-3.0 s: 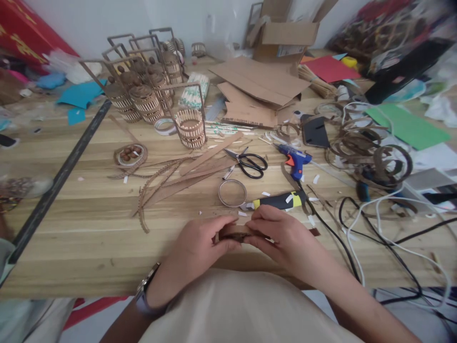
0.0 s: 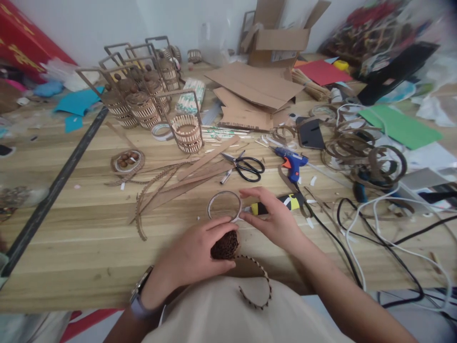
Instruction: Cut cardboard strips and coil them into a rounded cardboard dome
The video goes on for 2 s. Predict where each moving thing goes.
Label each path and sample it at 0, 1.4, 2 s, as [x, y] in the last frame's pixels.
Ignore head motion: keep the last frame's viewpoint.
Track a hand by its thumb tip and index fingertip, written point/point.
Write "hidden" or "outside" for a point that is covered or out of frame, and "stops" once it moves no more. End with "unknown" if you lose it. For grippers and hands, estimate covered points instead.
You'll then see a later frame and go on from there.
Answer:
coiled corrugated cardboard strip: [225, 245] [227, 244] [205, 235]
left hand: [230, 265]/[238, 229] [230, 259]/[237, 224] [211, 238]/[213, 216]
right hand: [242, 210]/[237, 193] [243, 208]/[239, 212] [344, 144]/[340, 152]

